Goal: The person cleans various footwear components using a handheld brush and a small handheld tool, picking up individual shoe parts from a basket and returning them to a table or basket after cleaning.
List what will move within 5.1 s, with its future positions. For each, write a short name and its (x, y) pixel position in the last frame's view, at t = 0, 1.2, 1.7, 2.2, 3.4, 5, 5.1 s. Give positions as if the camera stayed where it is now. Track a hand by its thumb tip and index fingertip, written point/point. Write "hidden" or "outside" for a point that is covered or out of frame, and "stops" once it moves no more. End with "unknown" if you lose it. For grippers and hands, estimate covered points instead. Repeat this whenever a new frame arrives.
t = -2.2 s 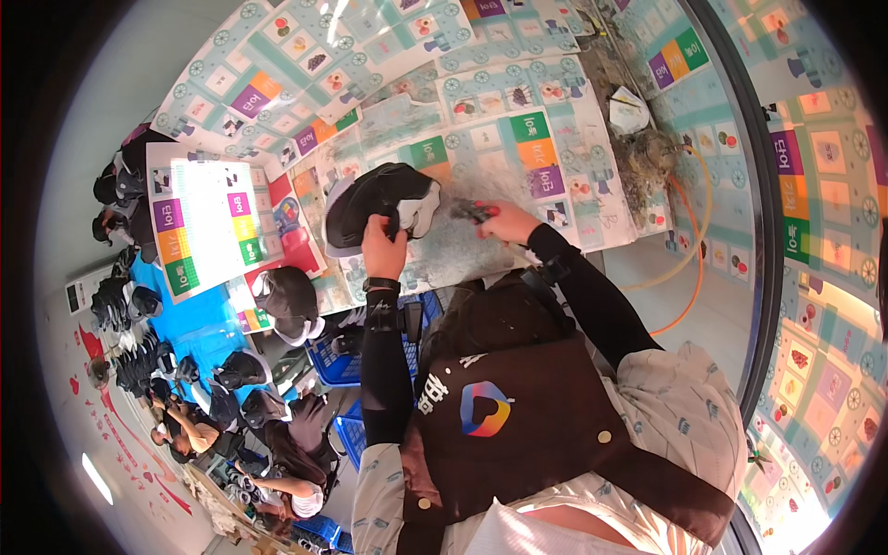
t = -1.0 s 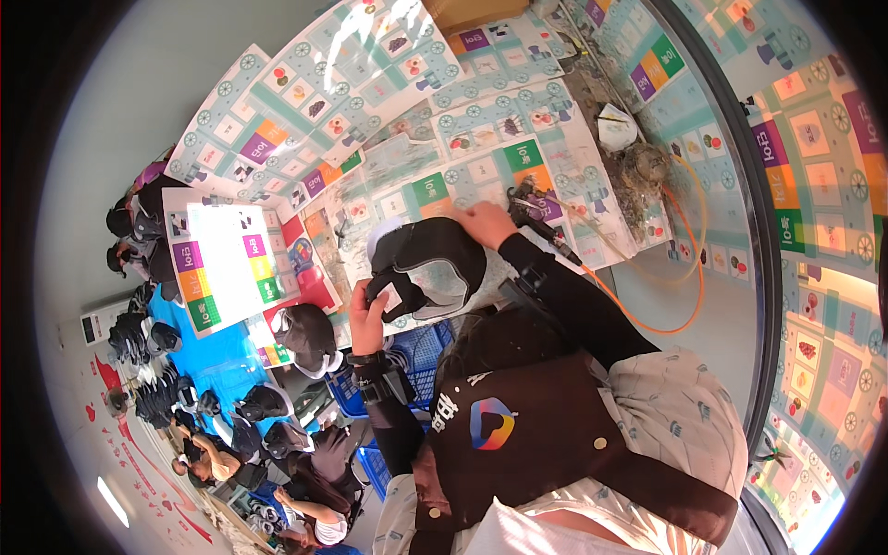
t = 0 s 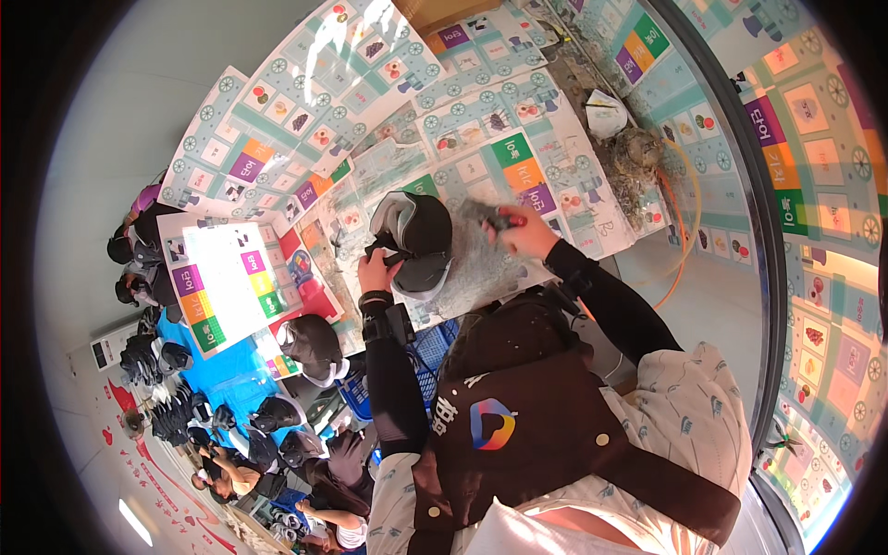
black shoe upper with white lining: (412, 243) (413, 240) (414, 237) (407, 239) (404, 237) (418, 329) (405, 346)
red-handled spray gun with hoses: (493, 216) (513, 218) (508, 245) (520, 235) (512, 239) (515, 195) (519, 193)
left hand: (380, 246)/(381, 249) (386, 251)/(384, 247) (373, 256)/(371, 248) (366, 258)/(364, 249) (369, 237)/(372, 226) (389, 352)/(389, 346) (395, 368)/(385, 370)
right hand: (499, 232)/(487, 224) (520, 230)/(514, 218) (510, 257)/(501, 241) (518, 248)/(511, 233) (521, 247)/(508, 235) (530, 200)/(518, 176) (532, 201)/(521, 184)

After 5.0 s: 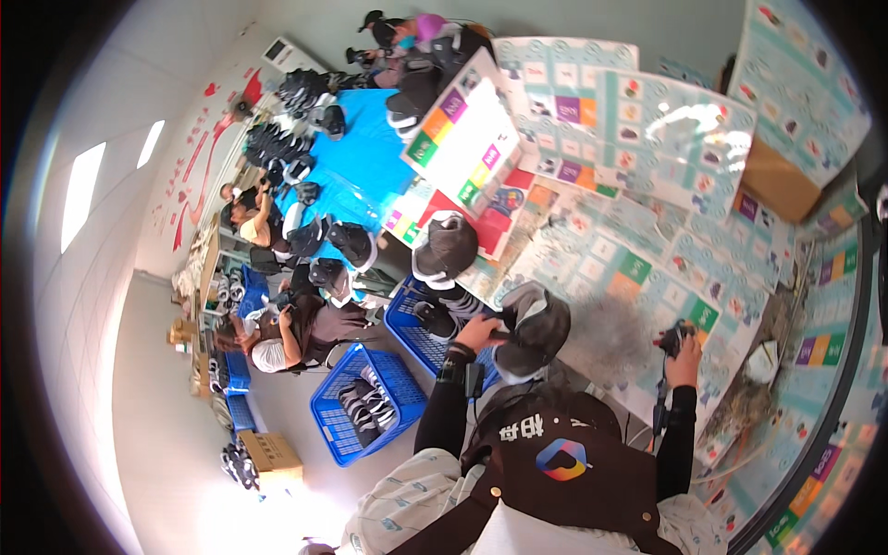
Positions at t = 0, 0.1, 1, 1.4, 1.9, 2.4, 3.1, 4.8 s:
black shoe upper with white lining: (531, 330) (508, 327) hidden hidden hidden hidden hidden hidden
black shoe upper with grey-white lining: (447, 247) (447, 247) (440, 247) (445, 256) (554, 295) (547, 271) (591, 328) (579, 281)
left hand: (499, 317)/(501, 314) (484, 329)/(476, 322) (456, 237)/(451, 226) (426, 263)/(418, 253) (422, 242)/(421, 233) (538, 311)/(537, 261) (562, 305)/(579, 283) (578, 272)/(598, 280)
right hand: (676, 353)/(689, 332) (677, 355)/(684, 338) (625, 370)/(628, 359) (481, 280)/(487, 276) (579, 291)/(578, 287) (552, 280)/(553, 299) (622, 319)/(630, 306) (633, 295)/(645, 288)

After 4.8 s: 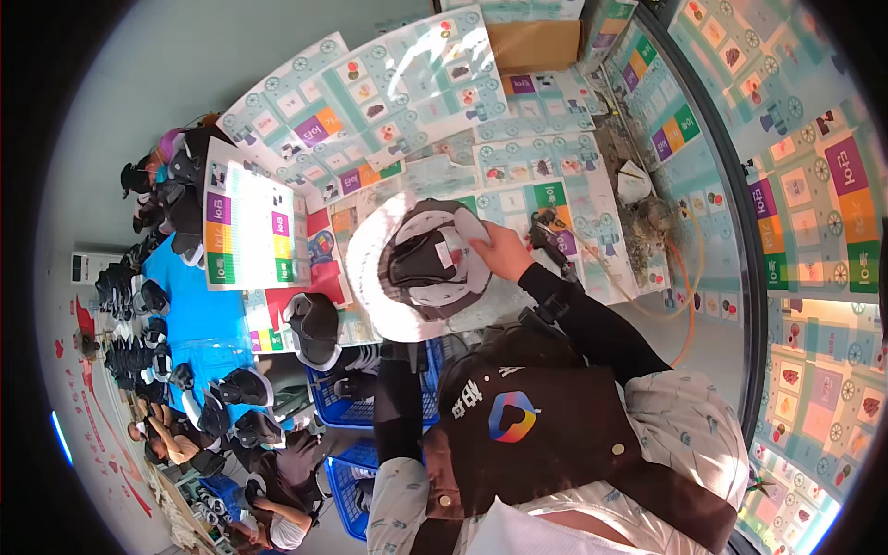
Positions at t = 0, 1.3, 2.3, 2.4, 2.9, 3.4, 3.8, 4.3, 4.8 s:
black shoe upper with grey-white lining: (419, 266) (465, 252) (469, 251) (470, 250) (469, 251) (473, 250) (468, 255) (459, 241) (459, 250)
red-handled spray gun with hoses: (547, 239) (541, 232) (521, 274) (528, 261) (516, 273) (534, 256) (538, 265) (517, 264) (525, 256)
left hand: (411, 260)/(434, 251) (438, 245)/(420, 242) (444, 244)/(425, 244) (444, 243)/(426, 244) (443, 244)/(426, 244) (439, 240)/(426, 245) (431, 244)/(433, 238) (428, 235)/(431, 234) (428, 246)/(423, 243)
right hand: (472, 236)/(478, 221) (551, 243)/(552, 225) (530, 277)/(529, 271) (532, 273)/(529, 266) (528, 276)/(522, 269) (539, 268)/(536, 261) (537, 279)/(533, 269) (527, 271)/(521, 261) (530, 270)/(526, 261)

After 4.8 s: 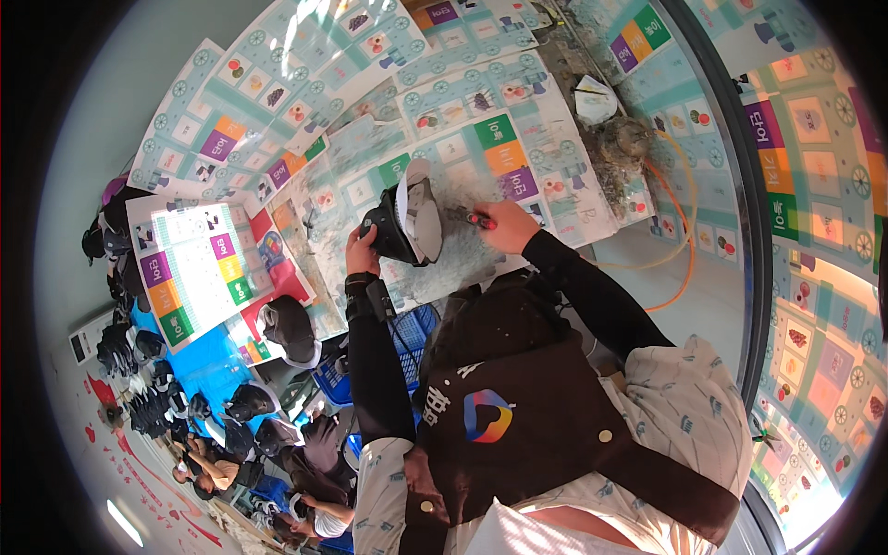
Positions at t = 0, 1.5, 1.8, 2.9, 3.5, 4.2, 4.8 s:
black shoe upper with grey-white lining: (407, 216) (412, 213) (405, 235) (408, 248) (409, 257) (410, 255) (402, 238)
red-handled spray gun with hoses: (472, 218) (489, 214) (465, 224) (466, 236) (465, 254) (471, 259) (500, 195)
left hand: (372, 223)/(367, 218) (374, 202)/(380, 200) (369, 210)/(368, 214) (372, 221)/(370, 225) (372, 232)/(371, 236) (375, 229)/(375, 235) (421, 235)/(419, 221)
right hand: (483, 230)/(477, 218) (505, 230)/(501, 219) (474, 230)/(464, 218) (476, 239)/(469, 227) (475, 257)/(465, 251) (483, 261)/(474, 251) (511, 212)/(504, 192)

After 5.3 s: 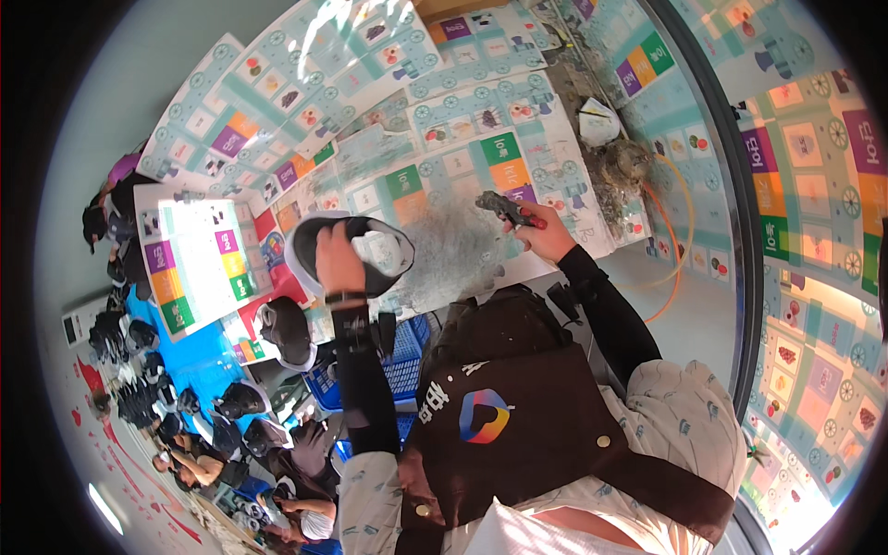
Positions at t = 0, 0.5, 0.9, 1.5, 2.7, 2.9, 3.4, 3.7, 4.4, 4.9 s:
black shoe upper with grey-white lining: (354, 255) (396, 223) (392, 223) (383, 187) (397, 234) (400, 240) (400, 239) (403, 241) stops
red-handled spray gun with hoses: (508, 210) (483, 238) (479, 244) (482, 226) (482, 226) (478, 236) (485, 226) (514, 201) (519, 210) (515, 195)
left hand: (351, 233)/(347, 220) (427, 198)/(421, 193) (425, 200)/(418, 195) (409, 197)/(409, 187) (435, 255)/(419, 250) (435, 262)/(422, 257) (434, 260)/(422, 256) (359, 257)/(359, 249) (363, 286)/(349, 267) (349, 268)/(349, 253)
right hand: (516, 228)/(509, 206) (493, 244)/(485, 237) (488, 251)/(484, 242) (491, 239)/(487, 228) (489, 235)/(482, 215) (489, 249)/(480, 239) (493, 244)/(494, 242) (515, 218)/(525, 195) (460, 199)/(446, 215) (485, 184)/(497, 186)

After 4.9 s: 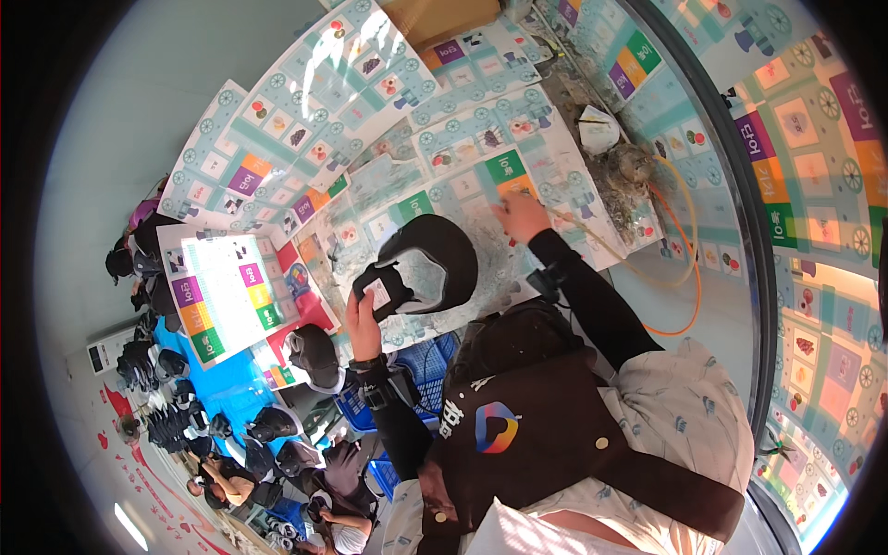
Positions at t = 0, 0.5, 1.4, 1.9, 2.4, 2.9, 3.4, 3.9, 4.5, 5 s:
black shoe upper with grey-white lining: (423, 264) (414, 254) (424, 248) (417, 247) (406, 244) (405, 246) (413, 232) (423, 235) (413, 240) (411, 294)
red-handled spray gun with hoses: (524, 211) (525, 212) (501, 248) (512, 243) (517, 245) (520, 239) (523, 240) (520, 237) (524, 258) (528, 209)
left hand: (369, 294)/(368, 280) (377, 255)/(384, 263) (401, 238)/(403, 249) (392, 248)/(391, 251) (366, 250)/(368, 242) (363, 255)/(367, 243) (377, 232)/(377, 218) (388, 233)/(390, 223) (376, 243)/(377, 235) (383, 331)/(380, 326)
right hand: (494, 203)/(506, 204) (534, 229)/(540, 202) (512, 260)/(508, 252) (527, 255)/(518, 243) (526, 250)/(519, 235) (533, 247)/(522, 226) (543, 246)/(534, 238) (537, 245)/(527, 234) (545, 265)/(534, 257) (532, 223)/(532, 192)

